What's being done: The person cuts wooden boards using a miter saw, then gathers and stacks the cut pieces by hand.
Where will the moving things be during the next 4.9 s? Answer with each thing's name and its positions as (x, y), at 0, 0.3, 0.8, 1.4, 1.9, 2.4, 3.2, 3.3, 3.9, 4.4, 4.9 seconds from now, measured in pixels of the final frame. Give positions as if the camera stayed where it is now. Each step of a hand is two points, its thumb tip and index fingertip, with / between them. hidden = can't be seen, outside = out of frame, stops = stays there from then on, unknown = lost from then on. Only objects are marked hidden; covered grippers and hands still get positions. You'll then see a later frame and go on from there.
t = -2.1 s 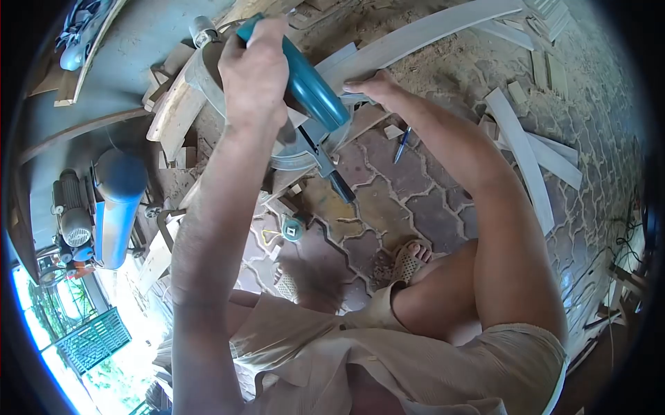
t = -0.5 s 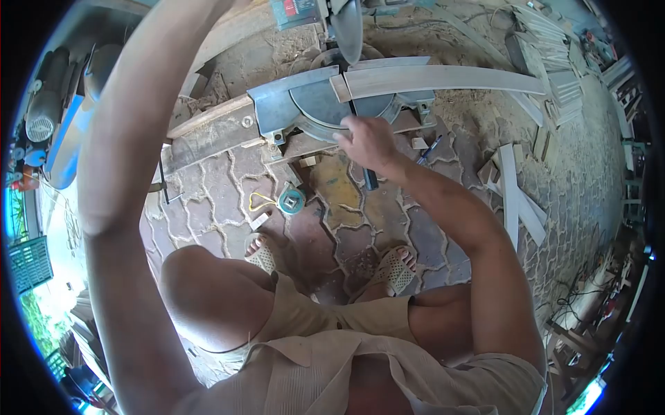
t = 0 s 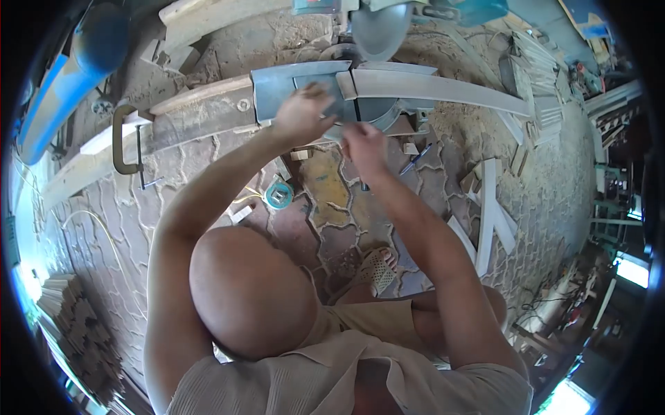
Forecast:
long pale wooden board: (442, 88) (438, 88) (438, 95) (413, 117) (413, 118) (408, 111) (302, 87) (302, 87) (295, 89) (423, 97) (421, 89)
small wood offcut: (346, 85) (341, 83) (324, 89) hidden hidden hidden hidden hidden hidden hidden hidden
left hand: (334, 114)/(328, 100) (343, 127)/(340, 108) (328, 123)/(327, 105) (337, 144)/(340, 149) (336, 164)/(339, 167) (311, 134)/(318, 143) (158, 139)/(163, 137) (160, 139)/(165, 138) (170, 140)/(167, 142) (329, 159)/(319, 168) (378, 94)/(386, 104)
right hand: (347, 122)/(345, 132) (391, 94)/(384, 99) (394, 100)/(395, 111) (415, 124)/(409, 133) (414, 124)/(406, 127) (403, 121)/(397, 122) (289, 96)/(284, 105) (289, 95)/(285, 103) (312, 92)/(311, 98) (450, 97)/(448, 97) (451, 93)/(448, 93)

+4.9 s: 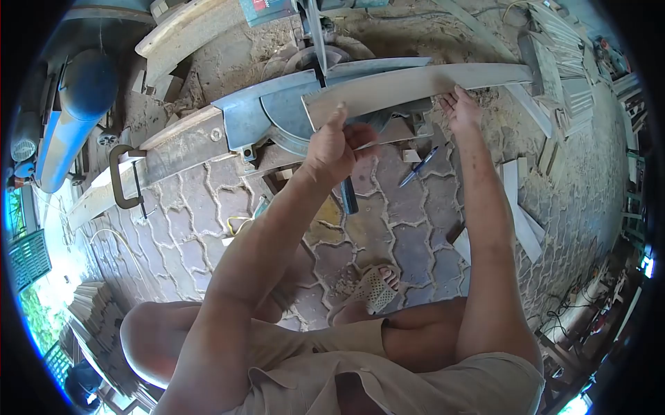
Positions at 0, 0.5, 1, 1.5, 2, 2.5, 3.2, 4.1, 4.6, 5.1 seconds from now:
long pale wooden board: (418, 83) (424, 83) (429, 84) (437, 81) (441, 82) (441, 82) (439, 85) (440, 78) hidden hidden
left hand: (345, 106)/(360, 115) (331, 107)/(345, 110) (332, 113)/(339, 124) (348, 94)/(355, 103) (350, 95)/(353, 102) (349, 94)/(351, 101) (346, 97)/(353, 107) (431, 210)/(405, 196) unknown
right hand: (456, 85)/(453, 84) (454, 84)/(450, 85) (453, 85)/(449, 88) (463, 85)/(459, 85) (397, 100)/(418, 86) (405, 95)/(419, 88) (435, 91)/(435, 89) (403, 94)/(419, 81) unknown

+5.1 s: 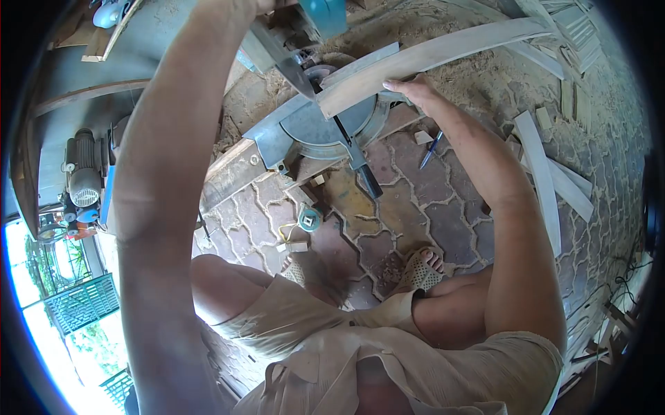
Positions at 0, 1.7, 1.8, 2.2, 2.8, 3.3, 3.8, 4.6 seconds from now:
miter saw head with teal handle: hidden (326, 75) (324, 52) (298, 54) (256, 60) stops
long pale wooden board: hidden (442, 49) (439, 49) (422, 58) (422, 58) (422, 58) (395, 85) (275, 145)

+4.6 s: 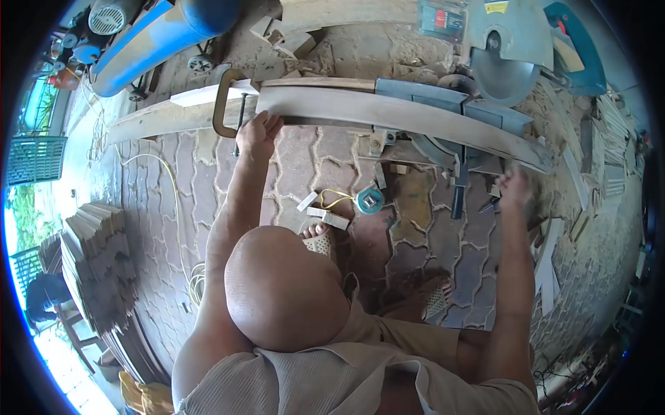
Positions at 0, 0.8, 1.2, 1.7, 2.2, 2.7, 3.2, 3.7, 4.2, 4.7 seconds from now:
long pale wooden board: (400, 113) (418, 109) (408, 106) (393, 104) (399, 106) (416, 108) (446, 117) (500, 142) (526, 145) (523, 135)
left hand: (267, 109)/(270, 112) (289, 104)/(294, 105) (301, 118)/(308, 123) (341, 209)/(338, 206) (338, 193)/(333, 190) (273, 110)/(261, 111) (320, 121)/(314, 113) (479, 177)/(458, 196) (486, 134)/(486, 141) (480, 126)/(477, 129)
right hand: (515, 164)/(511, 169) (540, 144)/(539, 150) (538, 143)/(534, 149) (531, 142)/(525, 139) (528, 140)/(521, 141) (525, 140)/(522, 147) (536, 143)/(530, 143) (543, 148)/(539, 147) (556, 155)/(552, 153) (534, 146)/(532, 145)

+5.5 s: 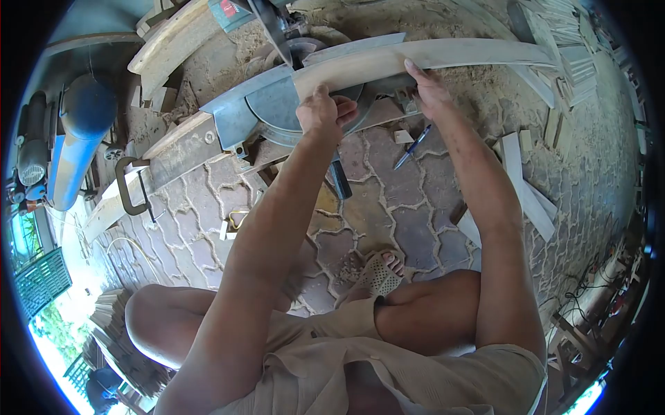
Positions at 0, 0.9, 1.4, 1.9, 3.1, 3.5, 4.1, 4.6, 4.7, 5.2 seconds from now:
miter saw head with teal handle: (266, 19) (266, 19) outside (312, 14) hidden (240, 34) stops
long pale wooden board: (414, 56) (426, 55) (440, 56) (434, 55) hidden (426, 54) (424, 54) (417, 58) (421, 57) (367, 87)
small wood offcut: hidden hidden hidden hidden (301, 87) (301, 87) (287, 88) hidden hidden hidden
left hand: (323, 86)/(329, 91) (336, 330)/(323, 310) unknown
right hand: (407, 61)/(411, 62) (377, 72)/(383, 64) stops

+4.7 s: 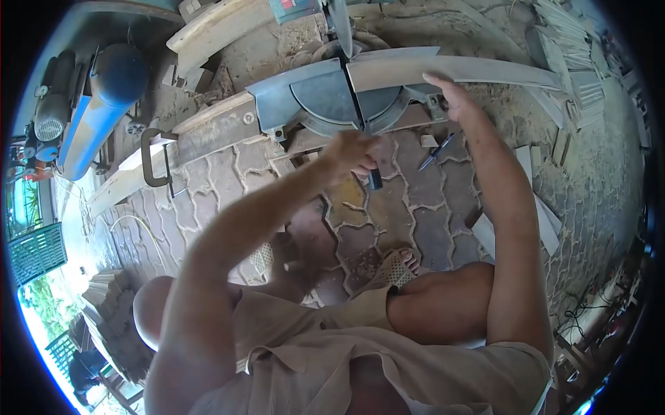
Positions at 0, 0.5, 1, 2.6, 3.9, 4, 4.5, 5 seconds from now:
miter saw head with teal handle: (337, 17) (337, 17) (337, 17) hidden outside stops
long pale wooden board: (452, 70) (408, 88) (312, 97) hidden (268, 102) (267, 101) (268, 103) (269, 97)
short rough-ended board piece: hidden hidden hidden hidden (412, 69) (407, 65) (421, 175) (558, 130)
left hand: (378, 140)/(373, 151) (362, 90)/(369, 94) (199, 130)/(205, 133) unknown
right hand: (426, 72)/(430, 75) (433, 91)/(431, 97) (473, 74)/(471, 81) unknown

